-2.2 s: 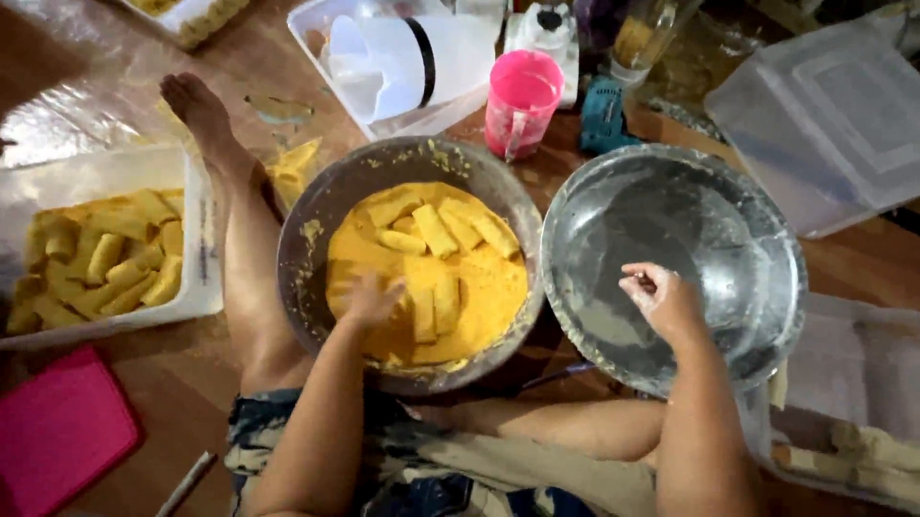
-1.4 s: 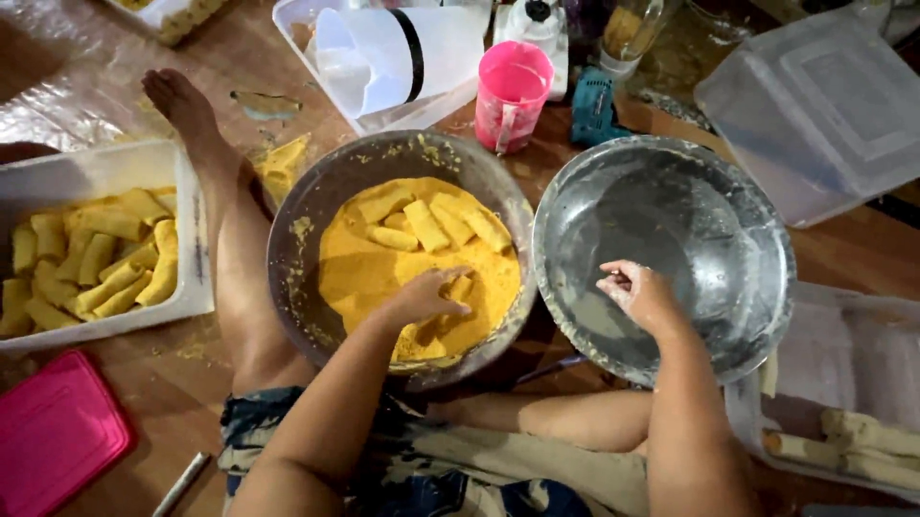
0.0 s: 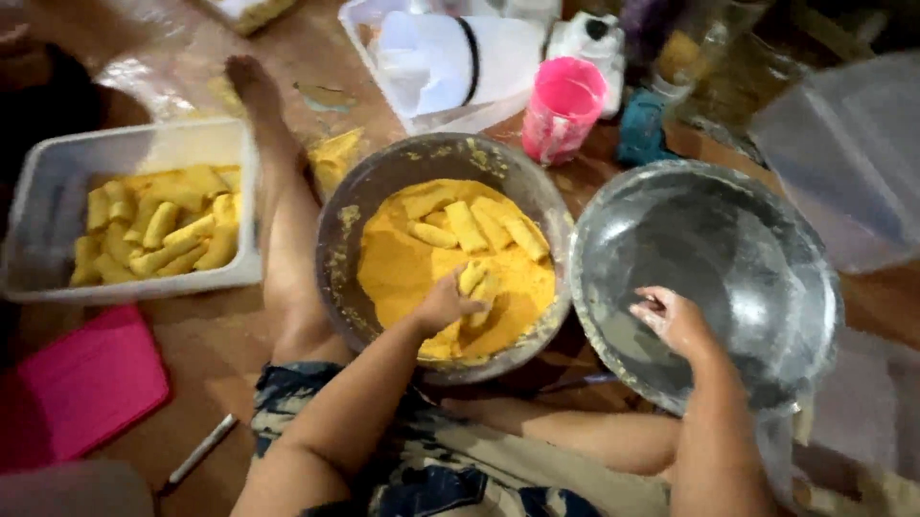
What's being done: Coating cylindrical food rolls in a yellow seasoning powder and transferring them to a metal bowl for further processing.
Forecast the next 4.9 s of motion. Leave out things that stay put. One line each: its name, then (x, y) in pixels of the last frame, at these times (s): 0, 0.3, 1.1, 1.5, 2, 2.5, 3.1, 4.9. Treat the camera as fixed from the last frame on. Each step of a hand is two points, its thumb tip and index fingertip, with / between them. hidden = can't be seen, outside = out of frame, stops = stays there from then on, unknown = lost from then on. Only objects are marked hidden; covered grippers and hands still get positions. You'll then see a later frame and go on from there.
cylindrical food roll: (471, 279) (275, 196) (207, 158) stops
cylindrical food roll: (483, 299) (300, 211) hidden hidden hidden hidden hidden hidden
cylindrical food roll: (466, 225) (466, 225) (466, 225) (466, 225) (466, 225) (470, 242) (433, 252) hidden
cylindrical food roll: (433, 234) (433, 234) (433, 234) (440, 273) (442, 322) stops
cylindrical food roll: (428, 201) (428, 201) (428, 201) (419, 245) (427, 287) (427, 287) hidden hidden
left hand: (476, 311)/(469, 268) (293, 199)/(294, 196) (401, 164)/(401, 164) (458, 204)/(433, 220) (418, 222)/(404, 238) (448, 250)/(440, 232) (444, 234)/(427, 236) (413, 173)/(426, 156)
right hand: (635, 311)/(640, 293) (634, 311)/(636, 298) (632, 317)/(640, 303) (630, 316)/(632, 295) (623, 315)/(627, 295) (621, 316)/(628, 297) (615, 312)/(624, 293) (621, 321)/(634, 303)

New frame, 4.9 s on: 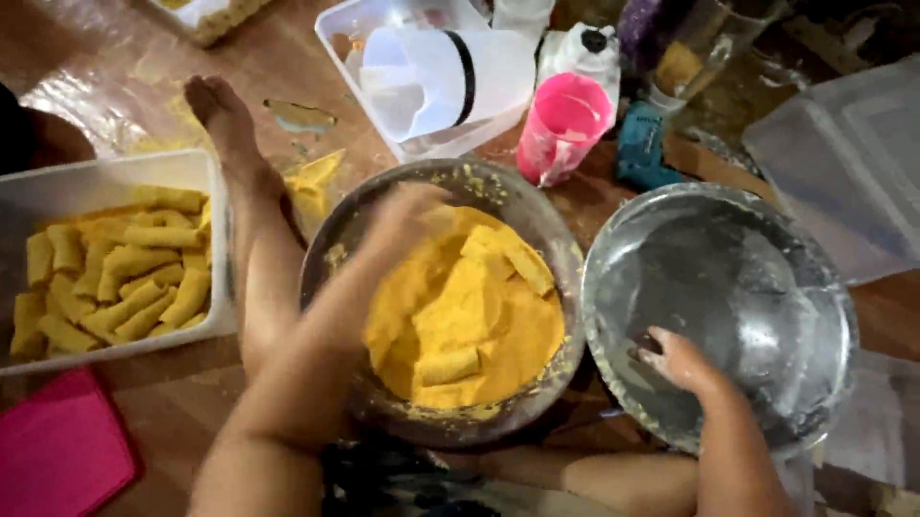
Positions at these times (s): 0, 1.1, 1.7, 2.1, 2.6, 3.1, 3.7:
cylindrical food roll: (448, 366) (448, 366) (448, 366) (448, 366) (467, 362) (482, 367) (198, 287)
cylindrical food roll: (489, 257) (474, 297) (409, 285) hidden hidden hidden hidden
cylindrical food roll: (529, 267) (493, 300) (426, 269) hidden hidden hidden hidden
left hand: (417, 212)/(431, 193) (487, 318)/(489, 282) (405, 251)/(398, 247) (65, 276)/(106, 274) (464, 374)/(455, 346) (484, 394)/(485, 369) (131, 282)/(169, 255)

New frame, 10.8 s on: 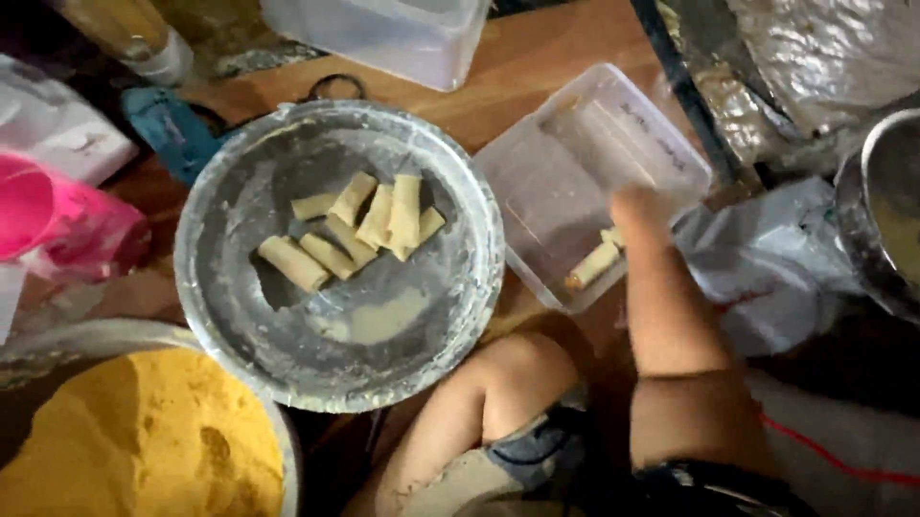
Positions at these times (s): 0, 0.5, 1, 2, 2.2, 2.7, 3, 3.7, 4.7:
cylindrical food roll: (615, 237) (583, 170) (452, 272) (452, 272) (452, 272) (452, 272) (452, 272) (452, 272) (459, 247)
cylindrical food roll: (592, 266) (592, 266) (589, 273) (358, 307) (368, 351) (369, 300) (359, 328) (237, 469) (248, 516)
right hand: (622, 206)/(624, 204) (588, 165)/(613, 138) (594, 249)/(603, 249) (371, 319)/(364, 300) (376, 338)/(376, 331) (340, 283)/(347, 285) (340, 252)/(346, 305) (245, 486)/(222, 437) (444, 244)/(467, 209)

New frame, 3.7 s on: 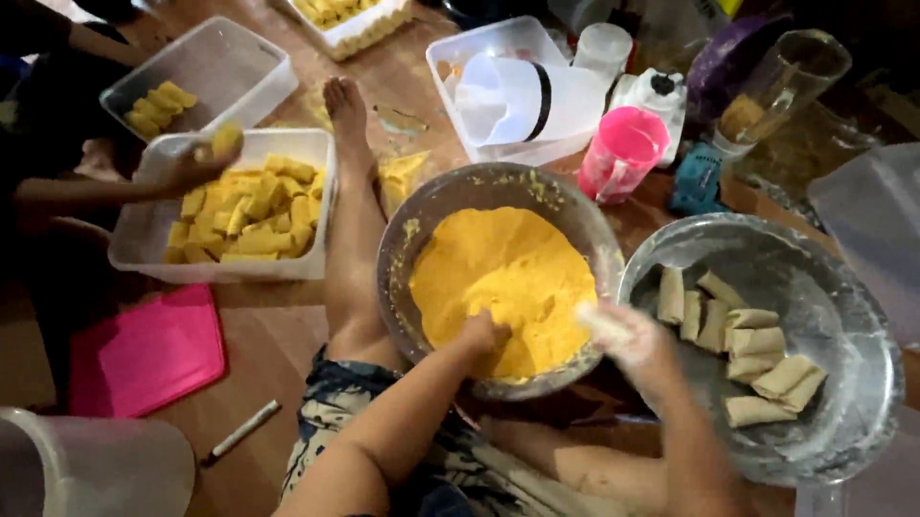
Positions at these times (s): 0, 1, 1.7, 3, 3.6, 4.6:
cylindrical food roll: (759, 411) (746, 412) (742, 408) (656, 370) (657, 349) (516, 334)
cylindrical food roll: (604, 325) (534, 347) (517, 342) hidden (493, 269) (493, 269)
left hand: (512, 320)/(488, 309) (534, 366)/(519, 339) (519, 308)/(498, 290) (504, 301)/(477, 276) (529, 380)/(525, 347) (529, 351)/(515, 321)
right hand: (598, 334)/(605, 305) (751, 396)/(795, 402) (754, 383)/(795, 410) (668, 369)/(666, 357) (656, 362)/(653, 349) (684, 306)/(687, 298)

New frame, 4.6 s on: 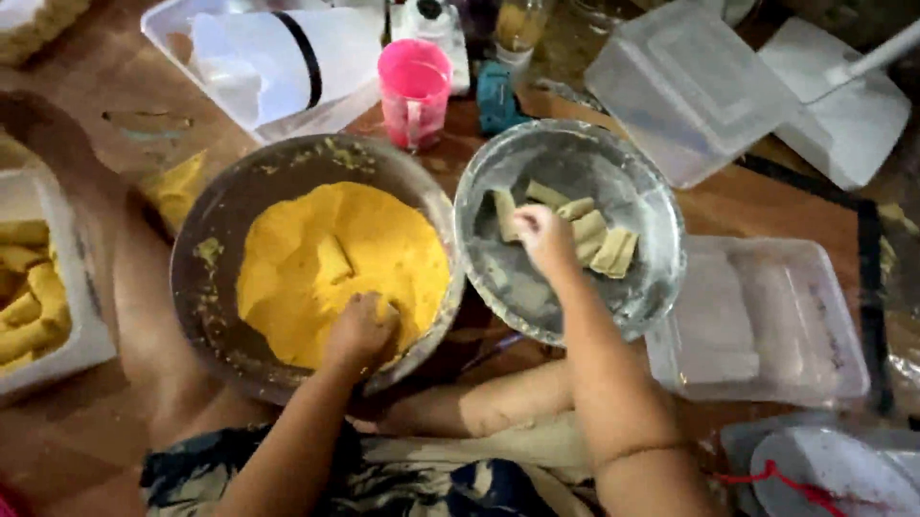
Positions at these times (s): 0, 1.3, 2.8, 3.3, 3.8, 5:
cylindrical food roll: (382, 309) (370, 234) stops
cylindrical food roll: (505, 214) (505, 214) (493, 232) (514, 228) (402, 302) (397, 281)
cylindrical food roll: (526, 225) (530, 259) (396, 327) (390, 351) hidden hidden
cylindrical food roll: (543, 227) (543, 227) (543, 227) (543, 227) (543, 227) (501, 236)
left hand: (397, 322)/(374, 298) (382, 307)/(370, 295) (372, 297)/(366, 298) (393, 326)/(375, 301) (394, 303)/(388, 301) (366, 275)/(360, 282)
right hand: (515, 221)/(516, 213) (504, 261)/(509, 257) (494, 242)/(504, 233) (497, 232)/(502, 222) (442, 256)/(432, 246) (502, 216)/(490, 223)

